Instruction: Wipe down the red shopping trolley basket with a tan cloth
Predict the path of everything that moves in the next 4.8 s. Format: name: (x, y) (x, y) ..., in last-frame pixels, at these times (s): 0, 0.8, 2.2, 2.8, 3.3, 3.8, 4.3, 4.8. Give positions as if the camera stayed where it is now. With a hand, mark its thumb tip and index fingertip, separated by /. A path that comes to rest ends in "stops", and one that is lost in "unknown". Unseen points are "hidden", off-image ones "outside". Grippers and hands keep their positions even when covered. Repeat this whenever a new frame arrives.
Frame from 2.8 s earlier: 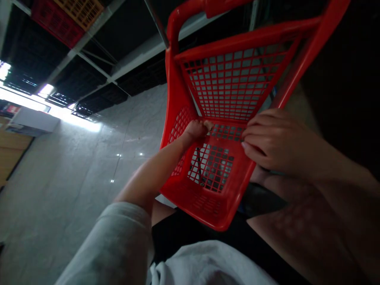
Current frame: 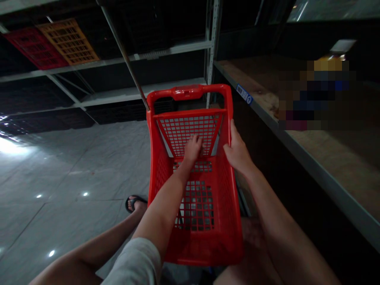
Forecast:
red shopping trolley: (193, 170) (199, 188) (194, 180) (188, 182) (185, 182) (187, 178) (183, 184) (183, 184)
tan cloth: (199, 146) (210, 127) (187, 166) (179, 152) (172, 124) (217, 111) (229, 126) (226, 180)
left hand: (205, 140)/(208, 140) (203, 136)/(205, 138) (182, 162)/(187, 159) (175, 156)/(176, 150) (164, 124)/(165, 117) (214, 116)/(225, 109) (228, 142)/(246, 138) (224, 198)/(239, 203)
right hand: (227, 143)/(230, 118) (226, 149)/(215, 128) (210, 146)/(201, 142) (208, 156)/(197, 153) (212, 157)/(198, 156) (225, 152)/(240, 126) (249, 137)/(240, 125) (247, 182)/(224, 162)

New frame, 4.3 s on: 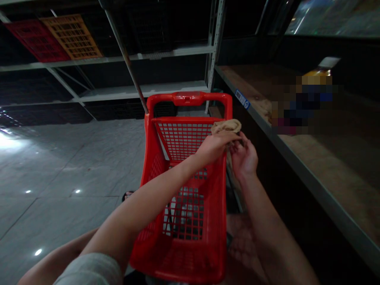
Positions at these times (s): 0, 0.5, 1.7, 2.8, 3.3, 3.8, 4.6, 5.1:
red shopping trolley: (185, 180) (185, 180) (173, 177) (180, 172) (167, 180) (182, 174) (170, 180) (174, 178)
tan cloth: (227, 128) (222, 178) (161, 235) (156, 252) (158, 219) (160, 189) (151, 158) hidden
left hand: (225, 143)/(242, 140) (219, 194)/(232, 199) (147, 239)/(157, 227) (150, 249)/(149, 240) unknown
right hand: (245, 139)/(237, 128) (241, 180)/(221, 161) (184, 222)/(181, 208) (144, 189)/(152, 170) (145, 201)/(148, 188) (154, 167)/(151, 159) (145, 177)/(146, 165) (147, 176)/(147, 166)

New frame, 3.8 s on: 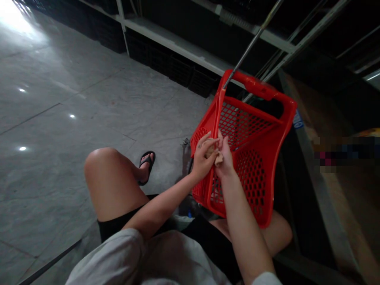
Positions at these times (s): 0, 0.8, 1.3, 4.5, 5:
red shopping trolley: (240, 150) (240, 150) (239, 150) (227, 128) (225, 126)
tan cloth: (214, 152) (209, 125) hidden hidden (186, 163)
left hand: (214, 149)/(216, 140) (209, 123)/(212, 112) unknown
right hand: (224, 134)/(212, 126) (226, 138)/(213, 128) (214, 138)/(209, 130) (205, 134)/(202, 125) (210, 160)/(205, 157)

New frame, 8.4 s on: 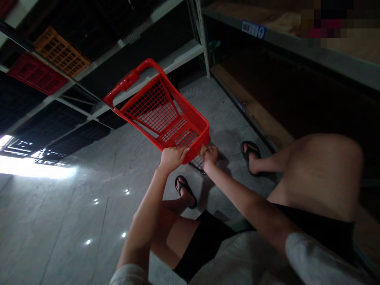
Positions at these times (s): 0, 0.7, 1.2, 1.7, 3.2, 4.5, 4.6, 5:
red shopping trolley: (165, 119) (158, 118) (160, 120) (175, 117) (196, 109) (197, 106) (197, 105) (189, 107)
tan cloth: hidden hidden hidden (185, 160) (208, 147) (224, 136) (230, 124) (226, 105)
left hand: (187, 149)/(184, 152) (184, 134)/(179, 133) (174, 157)/(172, 152) (171, 146)/(177, 144) (191, 130)/(191, 127) unknown

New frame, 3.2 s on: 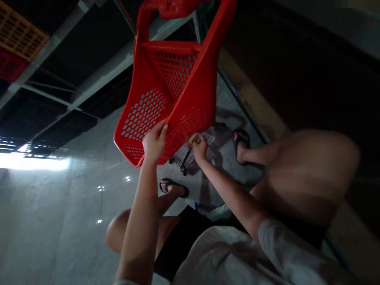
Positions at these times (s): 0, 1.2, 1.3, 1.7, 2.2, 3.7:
red shopping trolley: (172, 99) (173, 94) (173, 94) (164, 96) (166, 97) (160, 104)
tan cloth: (194, 140) (211, 127) (217, 114) (209, 92) (206, 57) (194, 99)
right hand: (196, 139)/(196, 135) (214, 125)/(214, 120) (218, 115)/(217, 109) (210, 96)/(207, 88) (205, 65)/(197, 62) (186, 103)/(176, 90)

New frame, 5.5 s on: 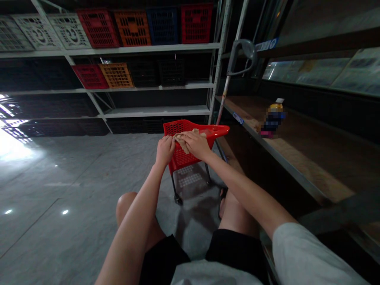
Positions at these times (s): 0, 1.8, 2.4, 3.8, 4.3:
red shopping trolley: (191, 144) (185, 142) (188, 147) (182, 132) (176, 134)
tan cloth: (187, 141) hidden (180, 142) (212, 119) (197, 133)
left hand: (173, 140)/(175, 145) (166, 143)/(169, 150) (166, 141)/(167, 149) (181, 135)/(181, 132) (180, 134)/(180, 135)

